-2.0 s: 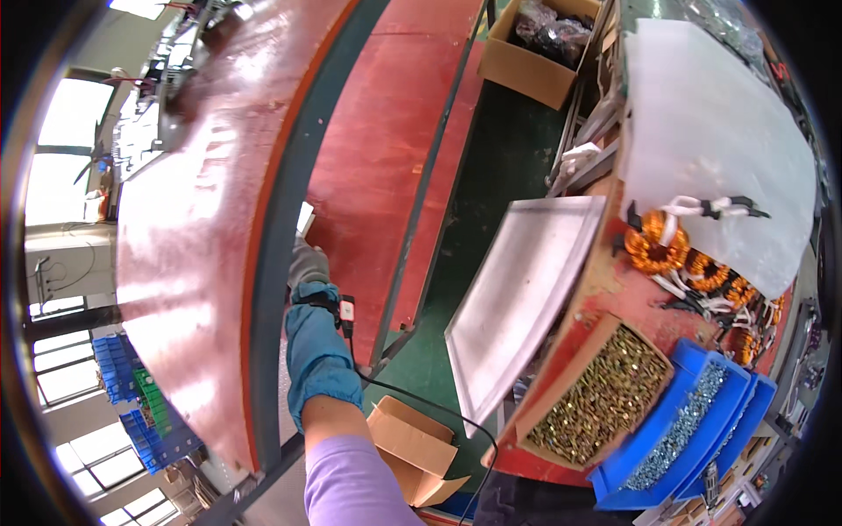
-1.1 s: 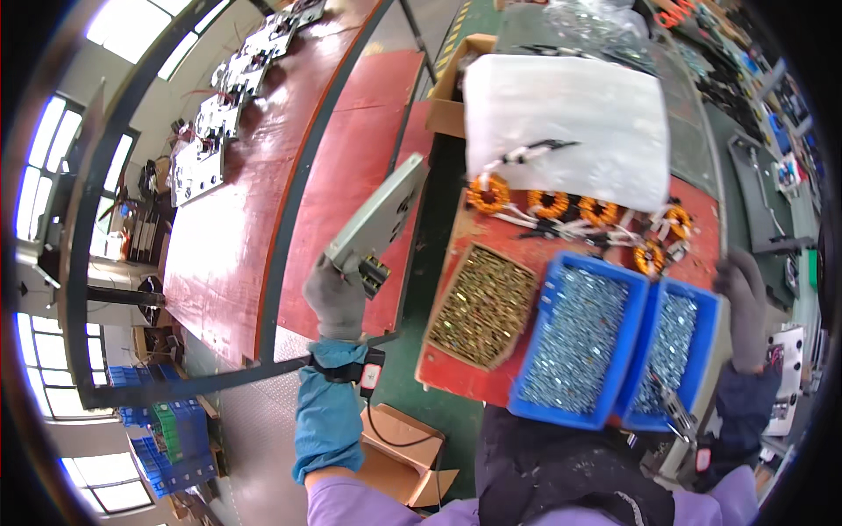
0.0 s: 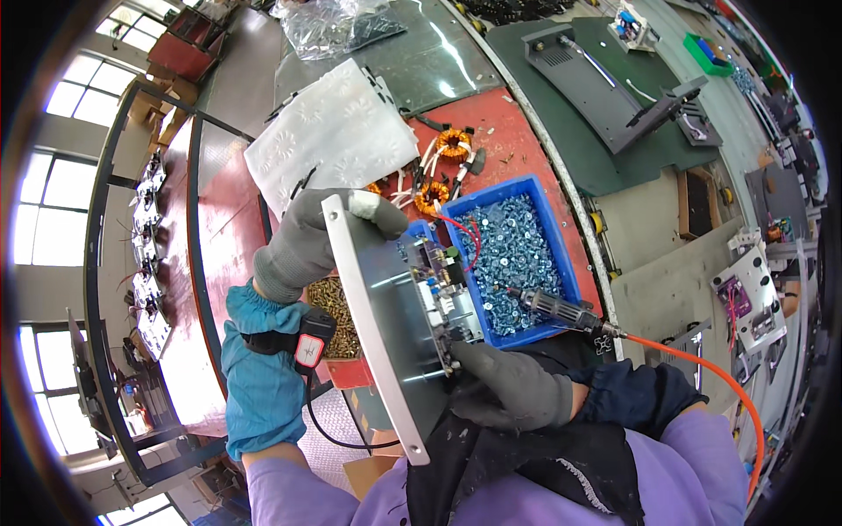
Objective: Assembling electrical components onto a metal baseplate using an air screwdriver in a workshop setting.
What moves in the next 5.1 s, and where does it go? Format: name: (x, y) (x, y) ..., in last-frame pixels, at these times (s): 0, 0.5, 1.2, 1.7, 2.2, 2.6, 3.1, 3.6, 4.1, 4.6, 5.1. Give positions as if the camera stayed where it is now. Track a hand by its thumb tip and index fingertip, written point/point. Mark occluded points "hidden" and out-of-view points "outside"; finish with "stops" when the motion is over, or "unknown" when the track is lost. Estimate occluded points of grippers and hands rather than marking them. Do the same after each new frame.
metal baseplate with circuit board: (401, 316) (410, 285) (417, 307) (455, 303) (416, 301) stops
air screwdriver with orange hose: (559, 309) (559, 309) hidden hidden (569, 237) (515, 191) (455, 176) (466, 170) (526, 154) (549, 175) (596, 266)
copper toroidal coil with white leads: (297, 243) (297, 243) (297, 243) (297, 243) (297, 243) (297, 243) (297, 243) (297, 243) (303, 244) (267, 270) (374, 321)
small brass screw: hidden hidden hidden hidden hidden hidden hidden (401, 138) (479, 97) (492, 117) hidden
left hand: (377, 227)/(393, 225) (394, 227)/(411, 208) (409, 293)/(404, 232) (430, 282)/(431, 279) (405, 275)/(404, 273) (345, 200)/(352, 185) (360, 164)/(370, 152) (380, 171)/(391, 158) (317, 233)/(310, 249) (254, 275)/(267, 259) (346, 340)/(384, 296)
right hand: (461, 412)/(448, 341) (477, 385)/(461, 334) (557, 328)/(561, 297) (564, 283)/(564, 263) (570, 260)/(572, 244) (518, 223)/(521, 171) (463, 220)/(455, 155) (475, 193)/(480, 156) (527, 169)/(538, 135) (558, 199)/(557, 158) (603, 314)/(575, 243)

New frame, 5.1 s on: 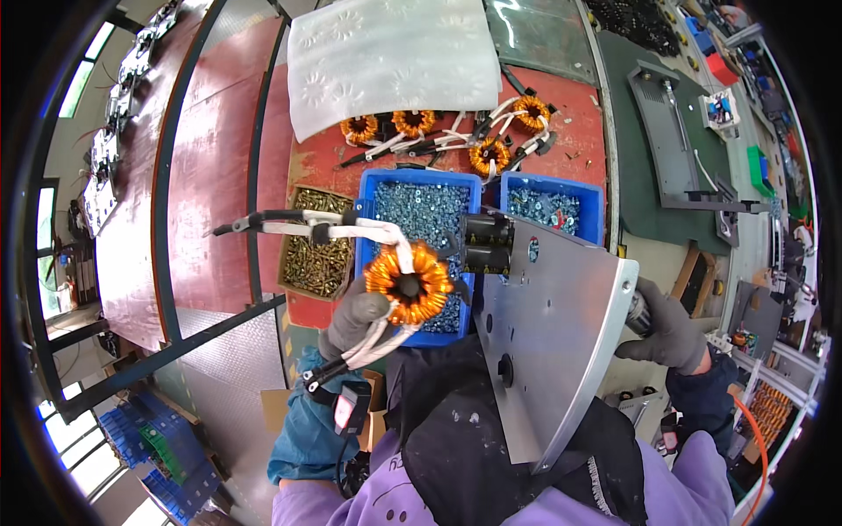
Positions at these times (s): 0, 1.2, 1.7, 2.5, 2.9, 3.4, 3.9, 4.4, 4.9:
air screwdriver with orange hose: (638, 313) hidden hidden hidden hidden hidden hidden hidden (596, 305)
copper toroidal coil with white leads: (409, 284) (465, 311) (467, 315) (464, 304) (464, 304) (485, 308) hidden hidden hidden
left hand: (377, 305)/(424, 253) (435, 320)/(490, 287) (437, 314)/(496, 294) (417, 287)/(416, 278) (294, 293)/(300, 278) (489, 297)/(498, 272) (500, 295)/(497, 278) (500, 299)/(509, 267) (490, 315)/(492, 303)
right hand: (620, 354)/(627, 281) (609, 343)/(600, 285) (614, 331)/(605, 274) (613, 323)/(605, 273) (606, 331)/(598, 271) stops

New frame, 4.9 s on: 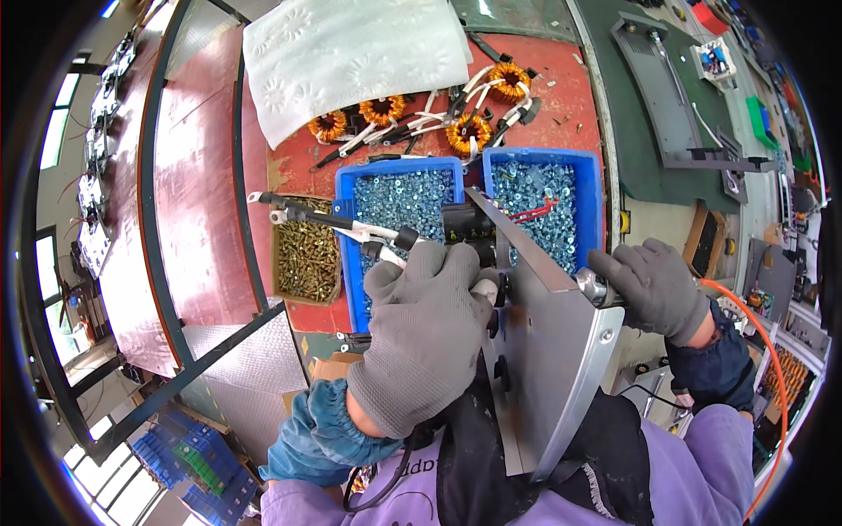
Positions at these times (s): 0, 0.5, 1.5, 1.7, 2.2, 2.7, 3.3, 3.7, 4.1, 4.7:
air screwdriver with orange hose: (596, 287) (596, 281) hidden hidden (619, 302) (645, 229) (630, 231) (634, 249) (655, 277) hidden
small brass screw: hidden hidden hidden hidden hidden (571, 161) (520, 143) (567, 173) (590, 189) hidden
left hand: (474, 317)/(477, 303) (472, 315)/(486, 273) (479, 279)/(483, 244) (489, 277)/(495, 227) (464, 256)/(469, 210) (467, 98)/(483, 108) (514, 89)/(515, 117) (548, 128)/(541, 112) (286, 204)/(259, 170) (476, 312)/(448, 253)
right hand: (608, 315)/(591, 257) (612, 300)/(594, 252) (614, 303)/(595, 247) (616, 291)/(597, 247) (609, 310)/(600, 249) (620, 282)/(643, 187) (610, 293)/(616, 189) (634, 313)/(615, 219) (640, 362)/(645, 248) (616, 377)/(594, 330)

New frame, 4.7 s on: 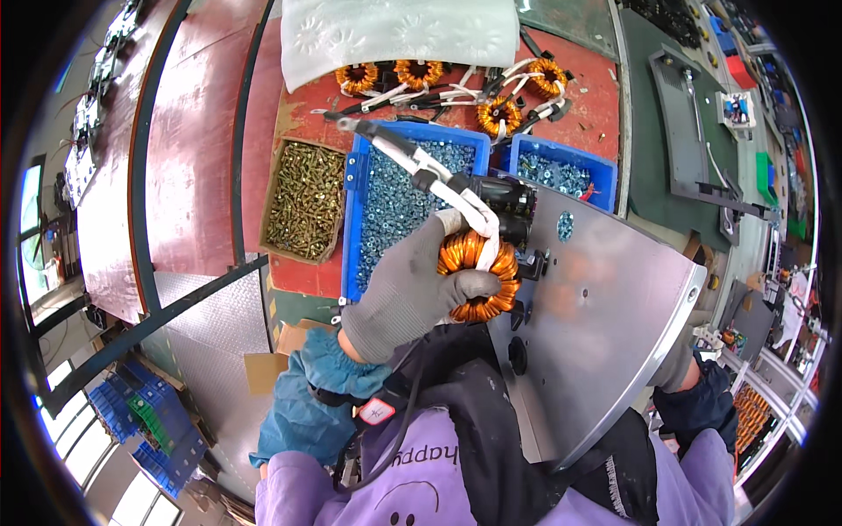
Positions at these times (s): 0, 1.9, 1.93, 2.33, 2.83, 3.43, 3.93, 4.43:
copper toroidal coil with white leads: (478, 276) (470, 283) (470, 283) (470, 283) (469, 292) (472, 290) (468, 286) (471, 280)
left hand: (499, 289)/(472, 224) (404, 256)/(408, 251) (402, 254)/(406, 248) (486, 338)/(486, 333) (507, 340)/(496, 336) (508, 336)/(514, 329) (503, 340)/(515, 325) (501, 339)/(518, 322)
right hand: (605, 380)/(593, 330) (592, 354)/(589, 320) (592, 354)/(589, 321) (595, 359)/(592, 318) (602, 356)/(594, 311) (601, 351)/(596, 320) (599, 351)/(590, 321) (607, 342)/(598, 314)

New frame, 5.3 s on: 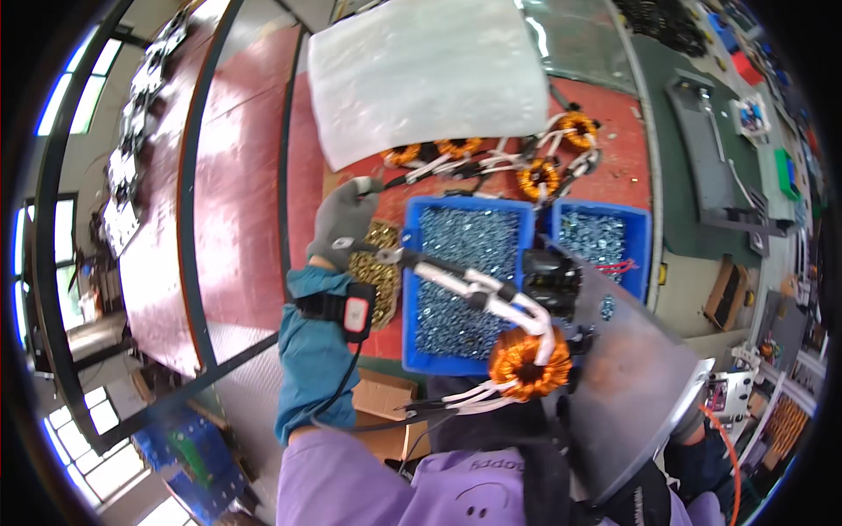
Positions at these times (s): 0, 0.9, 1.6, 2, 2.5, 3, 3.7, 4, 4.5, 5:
metal baseplate with circuit board: (625, 375) (625, 375) (615, 379) (605, 406) hidden hidden (568, 340) (607, 402) (620, 391) (620, 391)
air screwdriver with orange hose: hidden (589, 311) (596, 334) (606, 338) (606, 338) (606, 338) (606, 338) (606, 338) hidden hidden
copper toroidal coil with white leads: (530, 363) hidden hidden hidden hidden hidden (499, 316) (533, 373) (543, 375) (543, 375)
green-handled pliers: hidden hidden hidden hidden (626, 483) (626, 483) (624, 508) outside (639, 200) (547, 365)
left hand: (371, 194)/(374, 185) (292, 260)/(288, 249) (583, 456)/(622, 387) (625, 450)/(653, 386) (601, 342)/(651, 288) (587, 358)/(617, 338) (568, 357)/(638, 336) (615, 455)/(681, 407) (589, 290)/(585, 254) (459, 379)/(456, 361)
right hand: (637, 406)/(642, 373) (583, 317)/(592, 298) (573, 319)/(590, 306) (567, 437)/(579, 433) (577, 449)/(597, 452) (609, 482)/(615, 480) (585, 524)/(590, 519) outside (677, 329)/(693, 306) (594, 345)/(610, 330)

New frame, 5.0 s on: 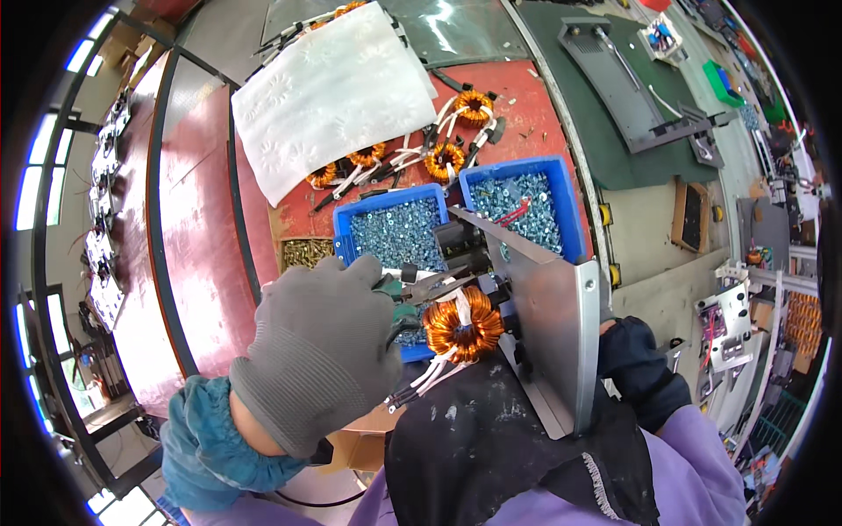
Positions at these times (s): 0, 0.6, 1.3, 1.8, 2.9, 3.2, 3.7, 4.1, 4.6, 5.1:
air screwdriver with orange hose: hidden (594, 269) (602, 295) (597, 283) (604, 248) (592, 252) (591, 249) (590, 247) (611, 244) (591, 249)
green-handled pliers: (414, 295) (458, 291) (506, 286) (498, 281) (502, 276) (496, 278) (499, 274) (520, 294) hidden hidden
left hand: (370, 342)/(362, 325) (429, 329)/(417, 312) (440, 309)/(431, 303) (422, 312)/(415, 305) (406, 316)/(414, 289) (406, 320)/(412, 291) (409, 307)/(417, 279) (430, 322)/(428, 300) (404, 293)/(405, 266) (450, 319)/(441, 297)
right hand: (557, 300)/(569, 279) (601, 300)/(603, 275) (624, 330)/(613, 282) (622, 317)/(609, 273) (639, 259)/(610, 218) (629, 267)/(593, 222) (617, 249)/(591, 220) (622, 252)/(588, 220) (618, 255)/(591, 217) (613, 240)/(593, 218)

